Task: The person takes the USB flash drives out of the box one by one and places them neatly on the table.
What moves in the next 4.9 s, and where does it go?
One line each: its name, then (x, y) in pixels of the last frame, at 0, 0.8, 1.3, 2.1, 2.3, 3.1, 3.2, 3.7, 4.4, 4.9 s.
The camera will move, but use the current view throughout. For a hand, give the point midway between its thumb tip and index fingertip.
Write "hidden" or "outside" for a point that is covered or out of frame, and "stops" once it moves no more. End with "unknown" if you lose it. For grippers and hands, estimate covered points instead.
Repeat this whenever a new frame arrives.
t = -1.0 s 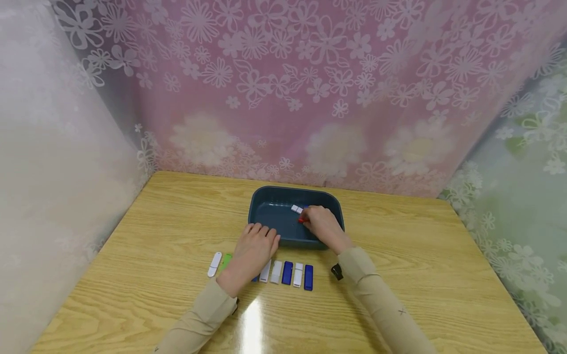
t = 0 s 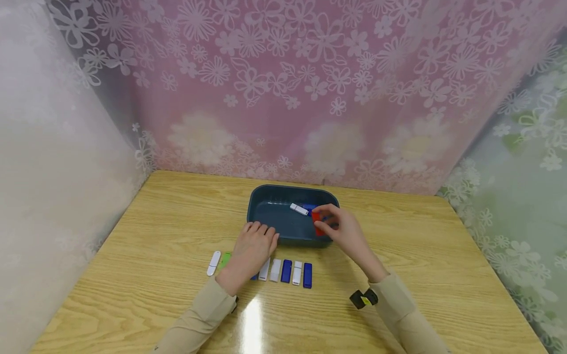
red USB flash drive: (317, 223) (318, 269) (318, 275) stops
right hand: (319, 218) (322, 263) (323, 270) (327, 244) (327, 234) (316, 212) (315, 212) (316, 216) (314, 212) (318, 207)

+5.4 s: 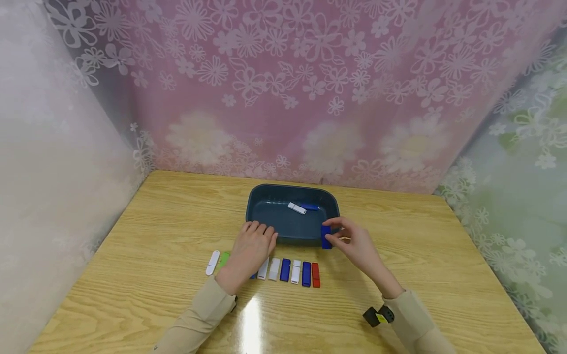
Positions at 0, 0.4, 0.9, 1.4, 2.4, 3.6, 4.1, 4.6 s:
dark blue USB flash drive: (326, 237) (332, 261) (329, 274) stops
right hand: (330, 231) (336, 254) (332, 267) (332, 268) (331, 222) (312, 209) (313, 210) (314, 198)

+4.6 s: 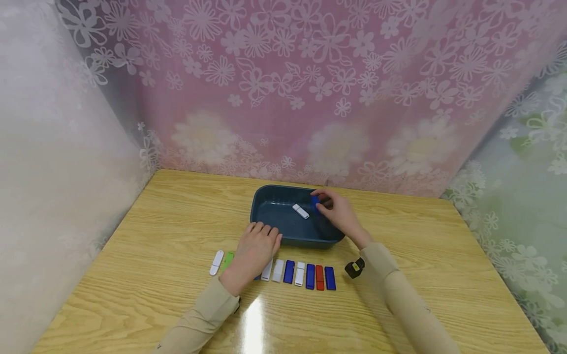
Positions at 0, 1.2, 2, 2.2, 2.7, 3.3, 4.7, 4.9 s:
lighter blue rounded USB flash drive: (316, 203) (346, 246) (341, 278) stops
right hand: (319, 200) (349, 239) (345, 271) (345, 272) (352, 252) (333, 220) (302, 218) (302, 219)

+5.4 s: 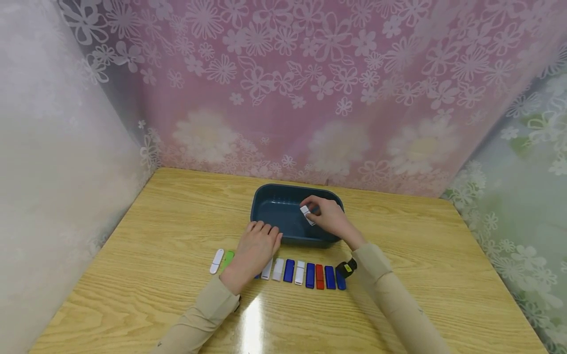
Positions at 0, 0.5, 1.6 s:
white USB flash drive: (307, 214) (322, 216) (352, 274)
right hand: (309, 211) (325, 209) (353, 268)

